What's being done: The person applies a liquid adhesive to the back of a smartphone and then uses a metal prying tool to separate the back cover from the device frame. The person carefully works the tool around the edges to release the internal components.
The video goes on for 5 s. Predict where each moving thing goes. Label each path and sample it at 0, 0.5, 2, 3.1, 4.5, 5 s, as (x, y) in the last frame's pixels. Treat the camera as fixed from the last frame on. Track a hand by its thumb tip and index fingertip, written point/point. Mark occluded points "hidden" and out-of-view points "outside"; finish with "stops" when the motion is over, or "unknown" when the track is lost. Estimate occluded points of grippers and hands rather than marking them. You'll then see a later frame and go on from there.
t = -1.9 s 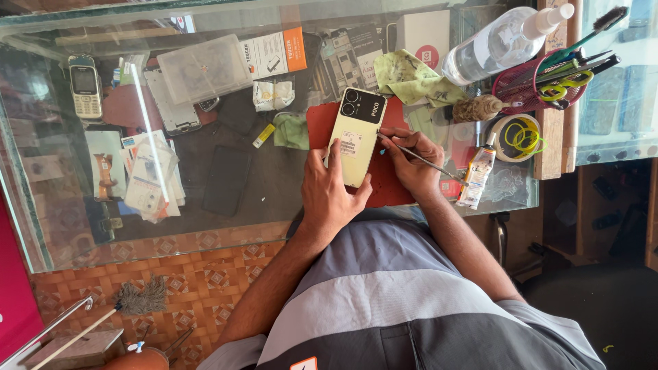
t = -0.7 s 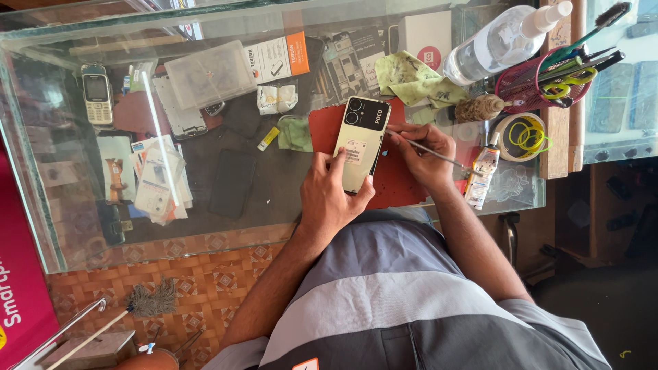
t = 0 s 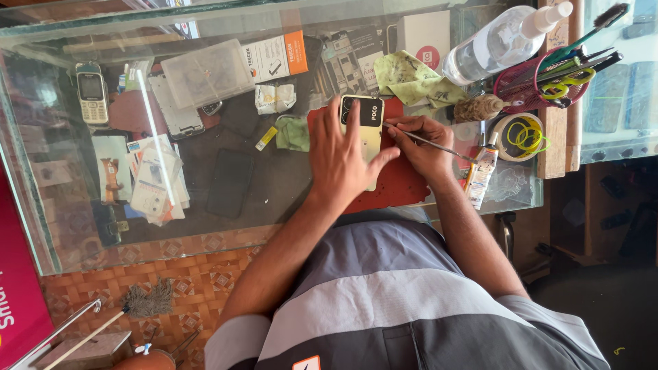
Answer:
pale yellow POCO back cover: (359, 143) (363, 146) (358, 160) (363, 169) (360, 166) (260, 143)
smartphone body: (361, 144) (364, 147) (361, 161) (366, 171) (368, 173) (362, 170)
thin metal prying tool: (432, 144) (436, 140) (438, 152) (451, 139) (402, 126) (398, 111)
left hand: (398, 150)/(351, 101) (382, 136)/(359, 94) (378, 152)/(365, 110) (385, 156)/(369, 118) (385, 150)/(373, 116) (292, 128)/(264, 93)
right hand: (394, 131)/(399, 130) (396, 132)/(402, 131) (391, 139)/(403, 141) (415, 123)/(419, 117) (397, 130)/(406, 144) (396, 125)/(397, 140)

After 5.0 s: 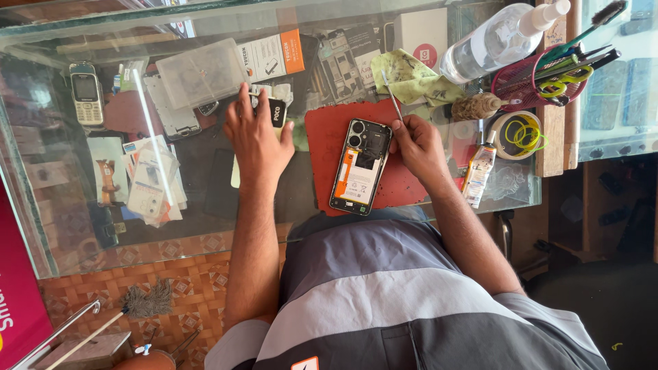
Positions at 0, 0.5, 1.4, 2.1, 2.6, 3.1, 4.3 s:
smartphone body: (361, 168) (362, 166) (352, 142) (352, 149) (343, 150) (338, 152) (349, 149)
thin metal prying tool: (397, 108) (425, 111) (417, 104) stops
left hand: (290, 126)/(261, 91) (388, 175)/(342, 126) (364, 159)/(349, 115) (363, 170)/(352, 116) (353, 174)/(353, 121) (350, 181)/(329, 125) (351, 171)/(358, 170)
right hand: (394, 122)/(395, 138) (425, 124)/(429, 106) (452, 173)/(451, 172) (587, 45)/(589, 36) outside (411, 151)/(426, 146) (415, 156)/(447, 144)

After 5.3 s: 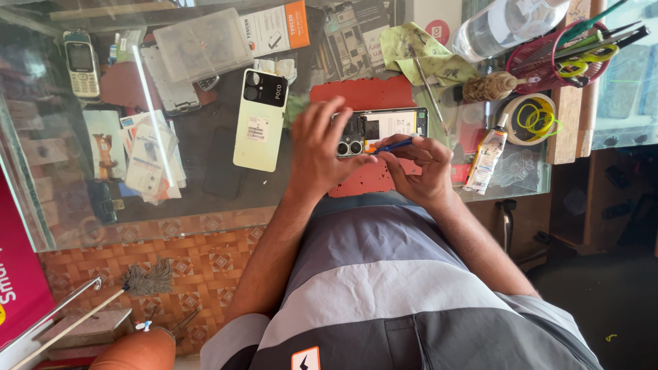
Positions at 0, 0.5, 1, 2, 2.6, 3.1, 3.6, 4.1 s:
pale yellow POCO back cover: (260, 120) (263, 120) (263, 115) (283, 136) (280, 130) stops
blue precision screwdriver: (392, 146) (407, 136) (407, 140) (420, 120) (387, 152) (373, 145) (357, 153) (356, 151)
left hand: (377, 157)/(345, 109) (281, 134)/(257, 120) (283, 124)/(262, 102) (273, 122)/(255, 111) (350, 165)/(331, 116) (349, 158)/(336, 140) (349, 159)/(334, 129) (286, 152)/(292, 133)
right hand: (387, 155)/(417, 137) (399, 140)/(435, 123) (402, 147)/(434, 129) (408, 126)/(424, 114) (380, 159)/(409, 141) (367, 151)/(386, 139) (357, 159)/(357, 158) (364, 167)/(364, 165)

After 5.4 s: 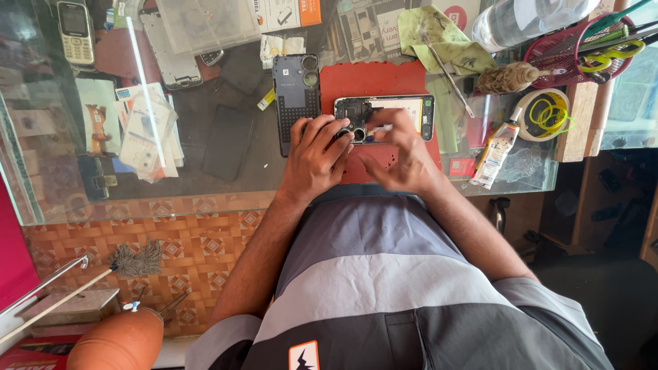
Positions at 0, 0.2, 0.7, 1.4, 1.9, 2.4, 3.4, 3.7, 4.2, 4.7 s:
blue precision screwdriver: (376, 132) (371, 131) (377, 132) (401, 121) (434, 113) (410, 115) (374, 121) (373, 118) (373, 119) (377, 116)
left hand: (350, 144)/(349, 135) (350, 145)/(349, 134) (351, 146)/(350, 135) (358, 146)/(357, 143) (357, 138)/(357, 141) (339, 128)/(338, 119) (289, 120)/(292, 107) (321, 131)/(317, 120) (361, 151)/(357, 121) (362, 152)/(356, 125)
right hand: (365, 153)/(380, 132) (377, 146)/(376, 140) (368, 143)/(388, 121) (398, 130)/(426, 104) (426, 123)/(468, 99) (403, 124)/(443, 98) (363, 115)/(383, 104) (362, 114)/(384, 97) (372, 131)/(374, 124) (366, 120)/(386, 100)

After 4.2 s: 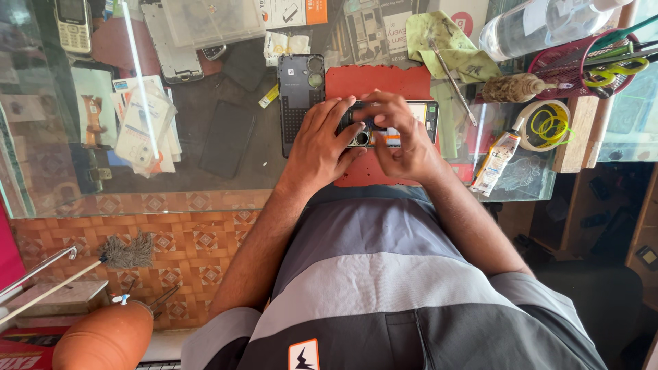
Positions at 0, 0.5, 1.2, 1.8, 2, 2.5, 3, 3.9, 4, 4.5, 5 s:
blue precision screwdriver: (378, 120) (383, 117) (403, 105) (428, 97) (426, 97) (401, 91) (388, 100) (383, 107) (382, 97) (354, 143) (386, 96)
left hand: (364, 152)/(361, 121) (365, 152)/(360, 125) (363, 125)/(362, 122) (362, 123)/(358, 118) (363, 122)/(358, 115) (328, 113)/(321, 109) (297, 113)/(293, 103) (321, 126)/(323, 116) (349, 132)/(347, 116) (346, 133)/(348, 110) (353, 123)/(354, 105)
right hand: (376, 132)/(380, 125) (371, 120)/(393, 102) (396, 116)/(425, 87) (420, 107)/(459, 79) (418, 107)/(458, 80) (387, 106)/(420, 89) (379, 108)/(403, 96) (380, 115)/(387, 100) (369, 102)/(390, 79) (367, 130)/(342, 113) (373, 111)/(418, 76)

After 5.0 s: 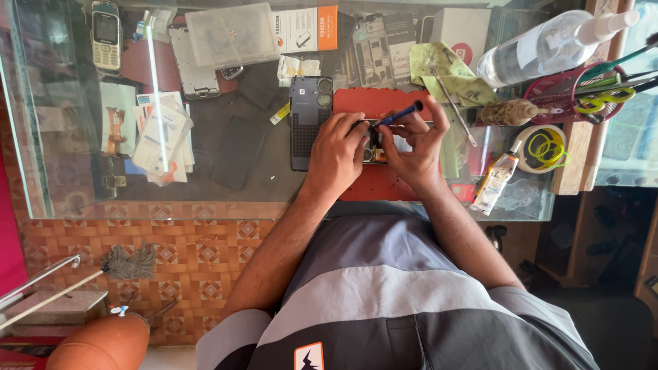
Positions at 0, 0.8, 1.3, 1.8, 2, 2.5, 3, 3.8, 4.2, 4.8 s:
blue precision screwdriver: (396, 116) (391, 124) (386, 122) (387, 122) (396, 117) (415, 116) (429, 112) (377, 125) (369, 134) (367, 127)
left hand: (364, 140)/(365, 123) (366, 142)/(367, 130) (367, 143)/(367, 130) (370, 139)/(368, 131) (370, 140)/(368, 130) (378, 135)/(374, 130) (373, 125)/(368, 125) (317, 122)/(309, 109) (314, 134)/(309, 123) (358, 164)/(343, 140)
right hand: (383, 130)/(426, 99) (384, 129)/(414, 114) (376, 126)/(402, 110) (389, 135)/(399, 120) (386, 124)/(409, 104) (408, 124)/(438, 103) (417, 122)/(457, 100) (370, 135)/(394, 114) (361, 137)/(376, 120) (354, 124)/(375, 112)

